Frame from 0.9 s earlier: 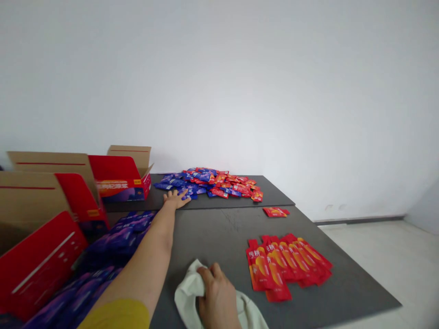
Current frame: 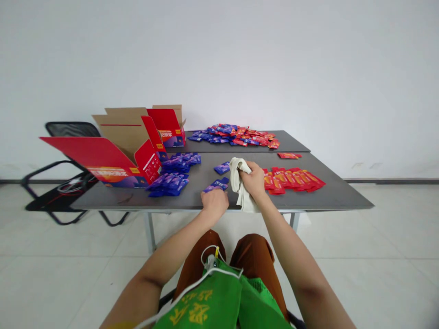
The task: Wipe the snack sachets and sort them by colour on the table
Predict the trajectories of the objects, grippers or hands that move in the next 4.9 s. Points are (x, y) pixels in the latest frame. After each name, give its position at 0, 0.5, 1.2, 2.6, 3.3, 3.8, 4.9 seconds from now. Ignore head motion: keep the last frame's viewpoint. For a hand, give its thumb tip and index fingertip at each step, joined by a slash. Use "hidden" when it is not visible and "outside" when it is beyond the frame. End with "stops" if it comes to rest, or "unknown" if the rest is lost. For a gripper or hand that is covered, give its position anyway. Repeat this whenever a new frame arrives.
white cloth: (241, 184) (219, 203) (221, 201) (232, 189) (232, 199) (222, 202) (231, 201)
blue snack sachet: (217, 186) (226, 185) hidden (214, 186) (210, 195) (203, 199) (199, 175)
left hand: (224, 191)/(220, 193) (210, 209)/(211, 209) (205, 208)/(210, 209) (212, 199)/(210, 195) (204, 191)/(205, 197) (202, 192)/(204, 195) (198, 186)/(199, 184)
right hand: (242, 171)/(238, 163) (213, 191)/(213, 182) (213, 192)/(210, 192) (235, 180)/(230, 171) (227, 184)/(225, 182) (219, 189)/(217, 188) (232, 187)/(230, 182)

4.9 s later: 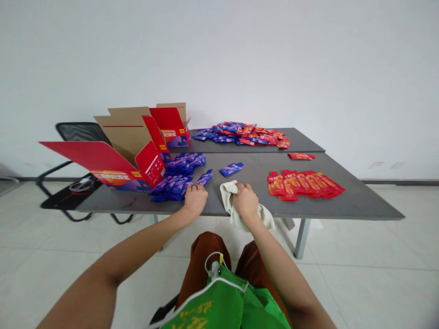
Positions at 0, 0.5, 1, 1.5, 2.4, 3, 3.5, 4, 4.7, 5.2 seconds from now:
white cloth: (237, 207) (239, 211) (239, 210) (249, 192) (228, 197) (229, 195) (237, 186) (239, 196) (234, 198) (236, 197)
blue snack sachet: (204, 179) (200, 174) (197, 170) (196, 175) stops
blue snack sachet: (231, 169) (231, 169) (231, 169) (223, 179) (219, 189) (215, 197) (220, 190) (220, 187) (210, 191) (210, 192)
left hand: (202, 190)/(203, 188) (208, 182)/(208, 185) (209, 177)/(205, 173) (220, 190)/(222, 189) (213, 207)/(212, 204) (212, 206)/(215, 209) (217, 206)/(218, 201) (220, 192)/(219, 187) (205, 186)/(210, 186) (208, 188)/(213, 187)
right hand: (238, 191)/(237, 186) (241, 194)/(238, 190) (240, 195)/(237, 188) (253, 180)/(259, 170) (217, 186)/(215, 187) (219, 187)/(217, 185) (234, 171)/(232, 170) (234, 181)/(229, 172) (224, 185)/(223, 185) (224, 185)/(224, 185)

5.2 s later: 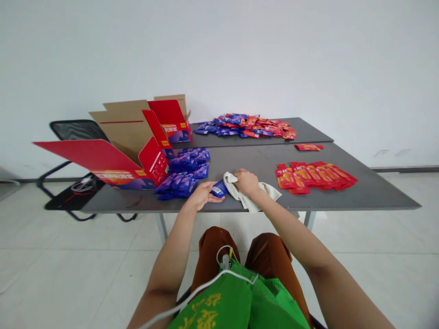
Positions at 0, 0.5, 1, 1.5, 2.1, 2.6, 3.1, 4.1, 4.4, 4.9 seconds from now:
white cloth: (244, 193) (244, 196) (254, 194) (253, 194) (254, 196) (251, 196) (244, 185) (260, 187) (254, 200) (246, 189)
blue snack sachet: (219, 189) (217, 186) (193, 176) (199, 171) hidden hidden hidden hidden hidden hidden
blue snack sachet: hidden hidden hidden hidden hidden hidden (228, 131) (242, 197) (234, 200) (226, 189)
left hand: (215, 185)/(220, 183) (217, 191)/(218, 188) (198, 181)/(196, 173) (206, 181)/(203, 172) (219, 160)/(215, 161) (230, 137)/(227, 136) (238, 136)/(237, 132) (240, 203)/(250, 206) (225, 212)/(236, 198) (221, 209)/(229, 194)
right hand: (232, 180)/(232, 181) (233, 183)/(231, 180) (249, 180)/(248, 176) (249, 179)/(249, 175) (254, 180)/(249, 177) (254, 184)/(248, 176) (255, 187)/(247, 177) (260, 171)/(253, 165) (252, 190)/(237, 184) (235, 180)/(226, 179)

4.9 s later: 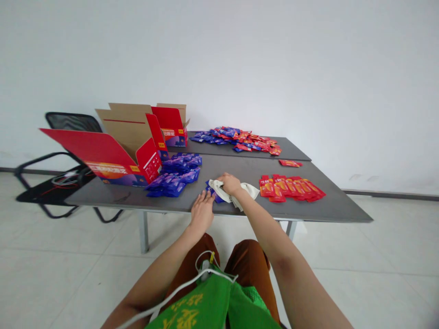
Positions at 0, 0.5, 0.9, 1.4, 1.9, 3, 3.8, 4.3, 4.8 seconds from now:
white cloth: (232, 194) (232, 202) (232, 202) (228, 193) (239, 187) (232, 199) (239, 197) (244, 200) (243, 201)
blue snack sachet: (213, 192) (213, 187) (215, 186) (215, 192) (214, 183) (211, 189) (217, 190) (203, 184) (189, 177)
left hand: (206, 209)/(215, 197) (207, 208)/(218, 201) (208, 207)/(216, 201) (213, 200)/(212, 190) (211, 191)/(212, 185) (214, 192)/(218, 190) (216, 187)/(219, 191) unknown
right hand: (222, 185)/(215, 183) (225, 191)/(215, 188) (225, 195)/(215, 192) (222, 179)/(218, 175) (246, 179)/(241, 165) (227, 182)/(223, 183) (237, 182)/(232, 180) (243, 187)/(240, 182) (244, 187)/(241, 182)

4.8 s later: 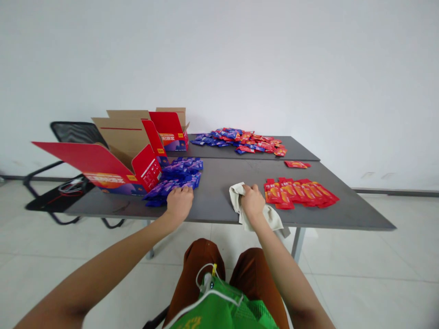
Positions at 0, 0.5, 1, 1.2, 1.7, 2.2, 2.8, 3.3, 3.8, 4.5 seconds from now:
white cloth: (247, 208) (246, 208) (246, 209) (247, 210) (243, 207) (240, 202) (243, 209) (239, 199) stops
blue snack sachet: hidden hidden hidden hidden hidden (238, 150) (236, 156) (222, 186) (218, 195) (217, 194)
left hand: (189, 194)/(191, 190) (187, 188)/(189, 187) (193, 192)/(193, 183) (194, 188)/(191, 183) (224, 163)/(224, 165) (244, 153)/(241, 147) (232, 156)/(231, 158) (220, 192)/(225, 195) (220, 199)/(222, 205) (215, 199)/(217, 195)
right hand: (248, 192)/(244, 187) (248, 193)/(244, 187) (248, 192)/(244, 187) (248, 193)/(244, 187) (249, 195)/(243, 188) (246, 201)/(239, 189) (246, 195)/(241, 188) (241, 183)/(238, 172) (230, 186)/(227, 186) (234, 186)/(228, 185)

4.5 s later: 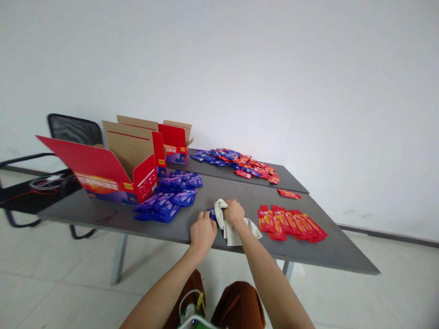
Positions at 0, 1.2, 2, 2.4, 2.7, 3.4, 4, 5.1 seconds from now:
white cloth: (230, 225) (226, 229) (240, 225) (233, 228) (250, 223) (229, 232) (226, 232) (235, 218)
blue snack sachet: (212, 215) (239, 211) (225, 212) (245, 210) (232, 211) (220, 209) (220, 208) (212, 224)
left hand: (210, 220)/(211, 216) (212, 223)/(218, 218) (215, 225)/(227, 215) (218, 228)/(225, 225) (225, 213)/(226, 201) (218, 215)/(222, 214) (213, 216)/(220, 216) (210, 221)/(210, 219)
right hand: (229, 208)/(223, 207) (226, 210)/(223, 209) (242, 206)/(239, 205) (232, 209)/(229, 209) (254, 205)/(251, 200) (223, 217)/(218, 210) (218, 221)/(213, 219) (229, 204)/(223, 200)

